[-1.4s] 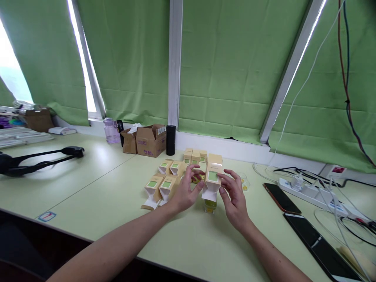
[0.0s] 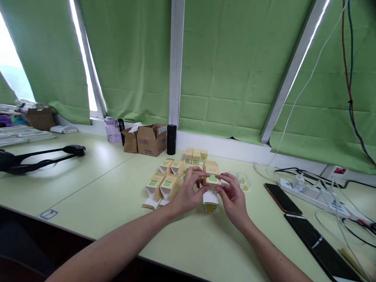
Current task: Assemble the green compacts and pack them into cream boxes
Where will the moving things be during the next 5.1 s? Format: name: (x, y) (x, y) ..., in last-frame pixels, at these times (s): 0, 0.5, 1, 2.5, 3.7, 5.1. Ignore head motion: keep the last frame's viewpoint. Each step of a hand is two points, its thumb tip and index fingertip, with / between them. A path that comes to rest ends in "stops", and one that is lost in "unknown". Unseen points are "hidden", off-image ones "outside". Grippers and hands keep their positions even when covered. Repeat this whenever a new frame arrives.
left hand: (207, 186)/(209, 177) (209, 188)/(210, 175) (217, 204)/(213, 171) (208, 185)/(207, 176) stops

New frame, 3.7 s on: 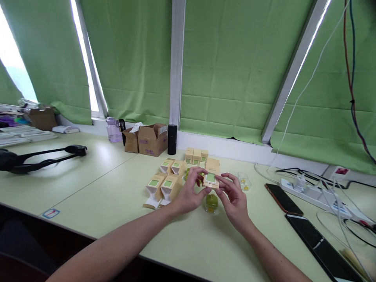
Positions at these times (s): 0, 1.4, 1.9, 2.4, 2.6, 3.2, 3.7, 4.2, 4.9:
cream box with green label: (212, 174) (212, 175) (212, 174) (212, 173) (212, 168) (205, 168) (200, 168) (210, 186) (208, 190)
green compact with clear cover: (211, 203) (211, 203) (211, 203) (211, 203) (211, 203) (211, 203) (211, 203) (220, 191) (220, 190)
left hand: (211, 188)/(207, 175) (210, 186)/(207, 176) (211, 186)/(207, 176) (210, 186)/(206, 175) (209, 186)/(207, 172) (208, 179)/(202, 166) (201, 175)/(196, 166) (204, 193)/(206, 179) (205, 183)/(208, 182)
right hand: (218, 189)/(216, 177) (218, 188)/(216, 179) (218, 188)/(215, 179) (218, 188)/(216, 177) (216, 189)/(215, 177) (213, 196)/(209, 180) (212, 204)/(209, 194) (221, 197)/(220, 187) (221, 196)/(219, 185)

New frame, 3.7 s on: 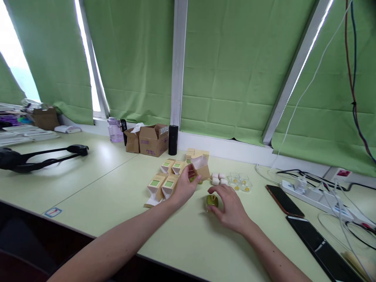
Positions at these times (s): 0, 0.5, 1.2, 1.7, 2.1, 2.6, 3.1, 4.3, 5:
cream box with green label: (200, 168) (211, 186) (208, 190) (208, 192) (207, 192) (210, 196) (210, 197) stops
green compact with clear cover: (212, 203) (221, 192) (221, 191) (222, 192) (223, 188) (223, 178) (218, 182) (213, 188) (211, 192)
left hand: (202, 176)/(197, 166) (205, 194)/(206, 179) (205, 183)/(209, 182) (201, 183)/(206, 173) (198, 187)/(206, 173) (200, 189)/(208, 175) stops
right hand: (212, 205)/(210, 195) (222, 198)/(221, 188) (222, 197)/(220, 186) (224, 198)/(220, 187) (225, 192)/(223, 185) (225, 183)/(227, 173) (220, 187)/(220, 176) (216, 195)/(214, 186) (217, 190)/(214, 192)

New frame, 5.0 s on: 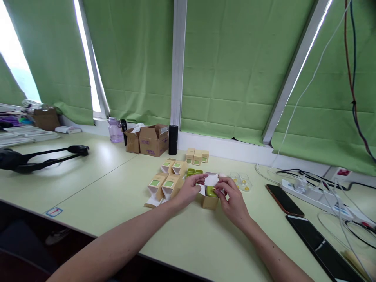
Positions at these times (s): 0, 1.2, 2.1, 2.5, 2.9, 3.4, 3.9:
left hand: (200, 191)/(209, 176) (200, 190)/(209, 176) (206, 188)/(209, 177) (211, 187)/(209, 178) stops
right hand: (217, 190)/(214, 192) (219, 186)/(216, 189) (224, 184)/(223, 182) (223, 185)/(223, 180) (223, 186)/(223, 181) (222, 188)/(221, 181) (215, 187)/(218, 183)

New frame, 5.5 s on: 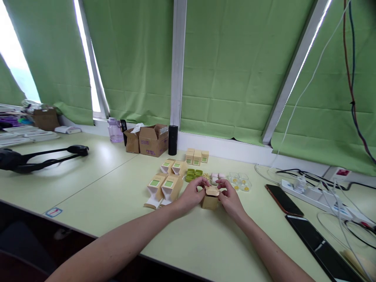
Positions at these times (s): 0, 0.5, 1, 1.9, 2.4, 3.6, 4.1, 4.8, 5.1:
left hand: (210, 190)/(209, 188) (210, 190)/(209, 188) (205, 188)/(209, 184) (206, 190)/(207, 194) (206, 191)/(207, 195) (206, 191)/(207, 194) (202, 184)/(201, 193) (202, 186)/(203, 192) (204, 185)/(206, 183)
right hand: (215, 191)/(215, 183) (219, 190)/(217, 189) (217, 192)/(217, 193) (219, 196)/(218, 197) (220, 195)/(218, 198) (219, 199)/(218, 199) (225, 192)/(223, 187) (223, 192)/(220, 185) (223, 198)/(221, 194)

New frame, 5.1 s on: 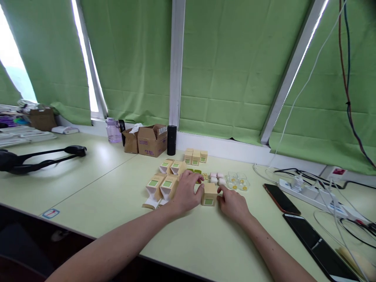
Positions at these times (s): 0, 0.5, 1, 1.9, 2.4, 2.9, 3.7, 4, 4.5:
cream box with green label: (209, 195) (213, 194) (213, 159) (206, 157) stops
left hand: (202, 185)/(204, 183) (211, 197)/(215, 185) (209, 161)/(215, 151) (209, 173)/(210, 164) (210, 172)/(210, 165) (211, 171)/(210, 164) (196, 177)/(195, 179) (190, 185)/(193, 189) (190, 188)/(194, 190)

